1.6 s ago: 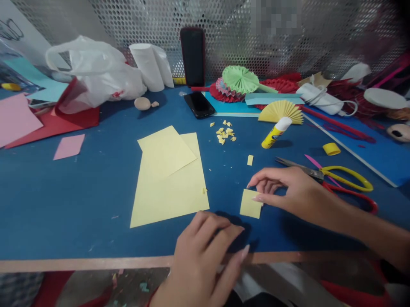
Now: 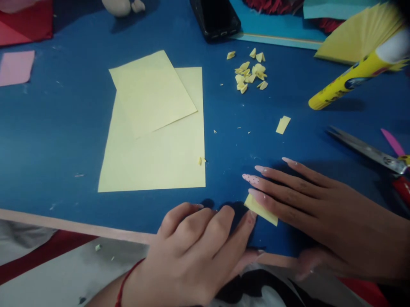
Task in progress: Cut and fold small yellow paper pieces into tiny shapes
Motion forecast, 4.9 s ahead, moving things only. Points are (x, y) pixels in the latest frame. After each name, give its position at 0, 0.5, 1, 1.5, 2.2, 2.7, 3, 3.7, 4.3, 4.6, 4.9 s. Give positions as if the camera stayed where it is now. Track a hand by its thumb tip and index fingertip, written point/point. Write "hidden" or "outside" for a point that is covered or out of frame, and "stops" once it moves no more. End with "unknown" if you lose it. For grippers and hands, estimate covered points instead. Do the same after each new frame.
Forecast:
small yellow paper rectangle: (261, 210) (247, 204) (246, 204) (246, 204) (255, 210) (258, 205) (258, 205) (258, 205) (260, 203) (260, 203) (261, 206)
left hand: (252, 245)/(249, 219) (255, 243)/(248, 217) (244, 234)/(233, 232) (250, 236)/(239, 224) (244, 235)/(248, 219) (248, 233)/(249, 222) (251, 235)/(257, 223) (254, 236)/(256, 222) (253, 244)/(247, 213) stops
right hand: (282, 258)/(249, 200) (288, 270)/(249, 207) (293, 273)/(248, 210) (300, 284)/(248, 208) (318, 287)/(253, 203) (330, 276)/(261, 199) (312, 272)/(256, 192) (298, 263)/(251, 191) (283, 240)/(259, 208) (302, 271)/(266, 204) (286, 272)/(248, 191)

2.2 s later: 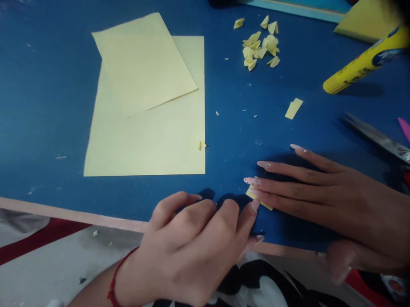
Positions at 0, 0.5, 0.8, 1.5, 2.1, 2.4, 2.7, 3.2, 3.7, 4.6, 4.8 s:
small yellow paper rectangle: (259, 199) (262, 193) (263, 193) (262, 194) (262, 192) (262, 192) (264, 194) (265, 194) (264, 209) hidden hidden
left hand: (245, 225)/(250, 209) (251, 223)/(251, 212) (254, 225)/(259, 213) (257, 227)/(258, 212) (255, 234)/(249, 202) (257, 231)/(252, 201) (254, 232)/(252, 203) (254, 233)/(254, 204) (243, 234)/(253, 216) unknown
right hand: (322, 279)/(257, 191) (336, 268)/(265, 188) (317, 264)/(260, 181) (302, 254)/(254, 180) (283, 230)/(261, 197) (303, 261)/(270, 194) (289, 263)/(251, 179) (332, 290)/(294, 202) (272, 190)/(279, 198) (299, 273)/(287, 280) unknown

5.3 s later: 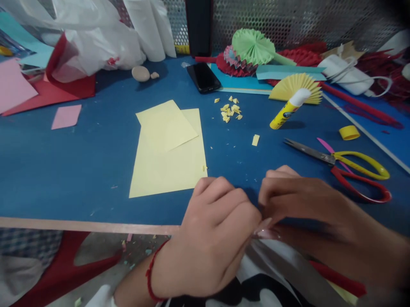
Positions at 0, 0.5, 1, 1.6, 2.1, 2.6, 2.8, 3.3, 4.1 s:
small yellow paper rectangle: (248, 228) (247, 222) (251, 217) (245, 208) (243, 210) (244, 212) stops
left hand: (247, 218)/(249, 238) (244, 195)/(229, 222) (240, 202)/(230, 224) (237, 220)/(240, 212) (235, 236)/(237, 219) (242, 244)/(238, 211) (246, 248)/(239, 206) (241, 241)/(236, 206) (239, 239)/(239, 211)
right hand: (262, 216)/(270, 237) (271, 220)/(260, 234) (276, 213)/(266, 216) (252, 198)/(253, 207) unknown

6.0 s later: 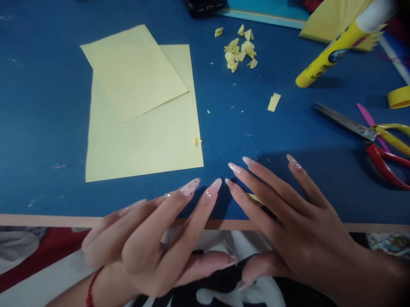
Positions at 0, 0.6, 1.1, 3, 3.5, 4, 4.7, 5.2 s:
small yellow paper rectangle: (256, 199) (252, 206) (255, 213) hidden hidden hidden hidden hidden
right hand: (235, 273)/(231, 187) (258, 196)/(260, 192) (255, 200)/(266, 216) unknown

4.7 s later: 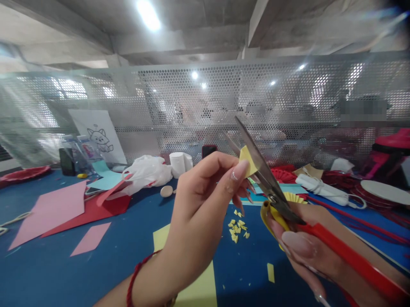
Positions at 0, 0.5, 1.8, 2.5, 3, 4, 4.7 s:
small yellow paper rectangle: (247, 161) (249, 162) (249, 161) (247, 167) (260, 181) outside outside
scissors with red and yellow handles: (284, 211) (284, 210) (284, 208) hidden hidden (366, 278) (366, 278)
left hand: (248, 161)/(249, 181) (247, 161)/(249, 184) (248, 160)/(246, 180) (253, 162)/(249, 188) (276, 183)/(251, 206) outside outside
right hand: (281, 226)/(279, 243) (257, 235)/(275, 240) (259, 235)/(279, 242) unknown

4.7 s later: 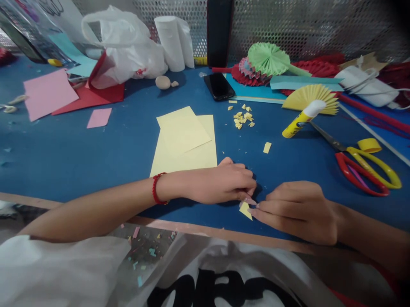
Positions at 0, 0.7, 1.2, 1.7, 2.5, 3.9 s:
small yellow paper rectangle: (246, 210) (247, 203) (247, 202) (247, 201) (248, 200) (246, 204)
left hand: (256, 200)/(240, 202) (227, 214)/(241, 210) (228, 216)/(240, 209) (230, 225)/(238, 208) (229, 258)/(250, 205) (228, 240)/(243, 208)
right hand: (277, 217)/(254, 218) (258, 198)/(256, 208) (258, 196)/(256, 206) (253, 192)/(255, 201) (252, 193)/(255, 200) (241, 191)/(239, 169)

